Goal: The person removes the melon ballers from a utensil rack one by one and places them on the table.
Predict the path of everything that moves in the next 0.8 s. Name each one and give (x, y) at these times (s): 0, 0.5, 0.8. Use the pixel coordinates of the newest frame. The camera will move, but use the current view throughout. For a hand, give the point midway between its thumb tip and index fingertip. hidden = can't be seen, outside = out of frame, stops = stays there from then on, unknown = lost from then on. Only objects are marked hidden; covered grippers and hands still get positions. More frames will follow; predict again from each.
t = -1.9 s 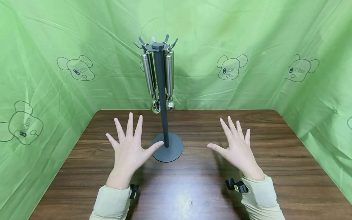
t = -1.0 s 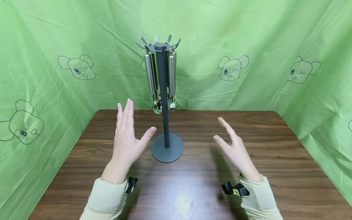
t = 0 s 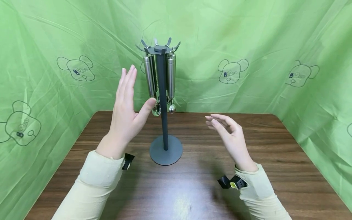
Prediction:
left hand: (142, 83) (136, 49) (140, 33)
right hand: (212, 119) (208, 110) (205, 102)

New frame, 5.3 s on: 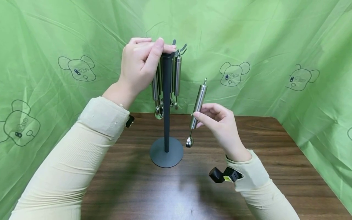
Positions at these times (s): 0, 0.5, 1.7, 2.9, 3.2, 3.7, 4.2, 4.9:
steel melon baller with round scoop: (197, 112) (197, 126) (192, 148) (191, 153) (190, 154) (190, 158) (189, 162) (190, 166)
left hand: (166, 44) (166, 44) (166, 44) (166, 43) (167, 43) (167, 46) (164, 52) (172, 55)
right hand: (195, 113) (195, 126) (191, 146) (190, 149) (190, 150) (189, 154) (187, 159) (188, 163)

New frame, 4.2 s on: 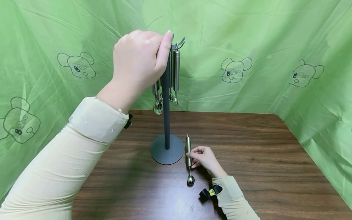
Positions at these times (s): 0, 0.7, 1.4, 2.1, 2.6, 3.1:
left hand: (161, 46) (169, 50) (171, 45) (170, 43) (166, 46) (160, 48)

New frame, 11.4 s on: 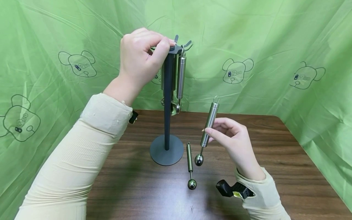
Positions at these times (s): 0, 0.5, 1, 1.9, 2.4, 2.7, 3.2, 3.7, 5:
steel melon baller with oval scoop: (208, 130) (207, 137) (204, 141) (202, 146) (202, 147) (202, 148) (202, 149) (201, 150) (202, 154)
right hand: (206, 129) (206, 135) (203, 139) (201, 143) (201, 143) (201, 144) (201, 145) (201, 146) (201, 150)

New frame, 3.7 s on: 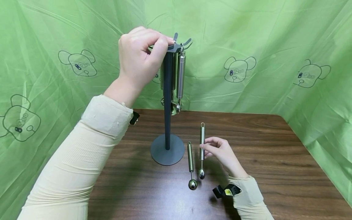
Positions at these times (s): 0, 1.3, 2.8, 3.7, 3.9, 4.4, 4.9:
steel melon baller with oval scoop: (202, 150) (202, 154) (201, 158) stops
right hand: (202, 146) (201, 150) (200, 154) (199, 155) (198, 155) (198, 154) (201, 152)

